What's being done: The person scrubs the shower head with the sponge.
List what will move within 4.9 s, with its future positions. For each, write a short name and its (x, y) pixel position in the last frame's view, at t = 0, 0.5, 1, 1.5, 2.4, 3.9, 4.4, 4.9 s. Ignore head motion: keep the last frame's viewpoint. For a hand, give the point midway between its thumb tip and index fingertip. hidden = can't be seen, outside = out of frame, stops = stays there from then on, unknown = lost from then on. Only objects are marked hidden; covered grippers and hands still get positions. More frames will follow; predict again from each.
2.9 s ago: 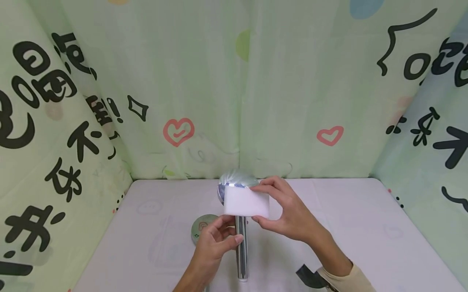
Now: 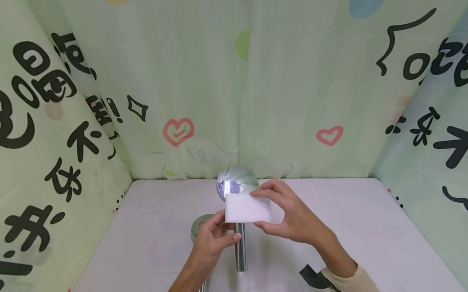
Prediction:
chrome handheld shower head: (240, 226) (239, 220) (241, 214) (244, 218) (247, 219) (238, 215) (237, 211) (239, 215)
white rectangular sponge: (248, 208) (248, 202) (249, 194) (250, 183) (246, 187) (249, 197) (250, 188) (251, 183)
left hand: (246, 220) (245, 222) (248, 226) (250, 230) (252, 230) (244, 221) (244, 223) (246, 226)
right hand: (260, 209) (261, 204) (261, 197) (261, 186) (257, 190) (261, 200) (263, 192) (262, 186)

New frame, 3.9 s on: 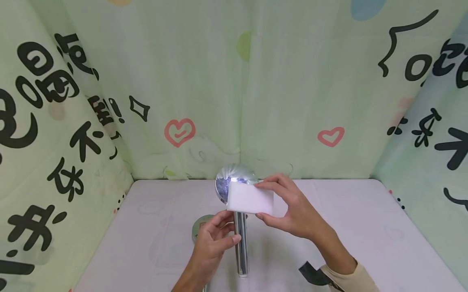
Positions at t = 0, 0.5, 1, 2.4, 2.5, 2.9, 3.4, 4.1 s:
chrome handheld shower head: (239, 216) (238, 212) (240, 215) (235, 205) stops
white rectangular sponge: (250, 198) (252, 189) (252, 184) (253, 188) (253, 189) (256, 190) (257, 189) (259, 186)
right hand: (262, 201) (264, 192) (264, 187) (263, 194) (263, 194) (262, 194) (262, 191) (265, 185)

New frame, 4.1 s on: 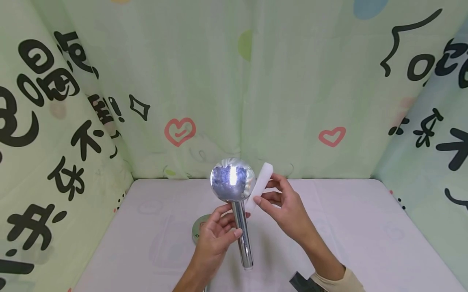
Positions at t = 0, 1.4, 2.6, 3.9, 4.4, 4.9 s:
chrome handheld shower head: (237, 204) (240, 211) (235, 202) (239, 208) (243, 213) (246, 215)
white rectangular sponge: (260, 186) (266, 171) (262, 180) (266, 174) stops
left hand: (246, 216) (246, 221) (242, 214) (245, 221) (249, 225) (249, 226)
right hand: (266, 185) (275, 173) (272, 183) (276, 176) (278, 173) (280, 173)

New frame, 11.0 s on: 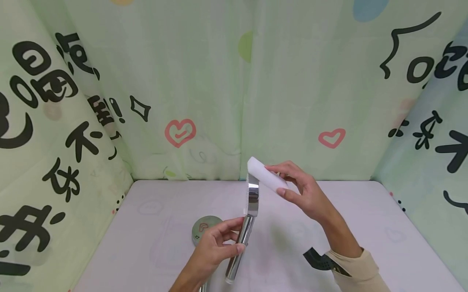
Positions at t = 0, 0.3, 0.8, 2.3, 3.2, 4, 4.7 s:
chrome handheld shower head: (250, 218) (249, 219) (251, 223) (246, 219) (241, 211) stops
white rectangular sponge: (268, 176) (267, 178) (267, 175) (265, 181) (258, 190) (258, 187) (260, 184)
left hand: (252, 230) (252, 232) (253, 235) (253, 230) (248, 217) (246, 217) (249, 221)
right hand: (278, 179) (276, 179) (277, 176) (275, 184) (270, 195) (271, 191) (271, 188)

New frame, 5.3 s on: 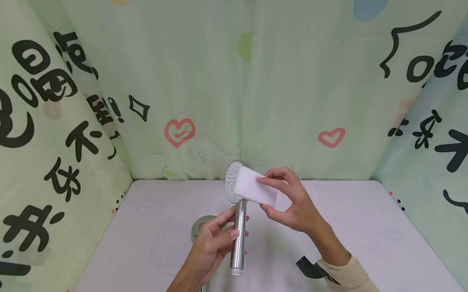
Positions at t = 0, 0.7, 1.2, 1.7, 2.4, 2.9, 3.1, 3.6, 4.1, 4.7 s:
white rectangular sponge: (255, 187) (250, 196) (253, 190) (255, 186) (255, 184) (257, 183) (257, 182) (256, 182) (251, 189) (250, 190)

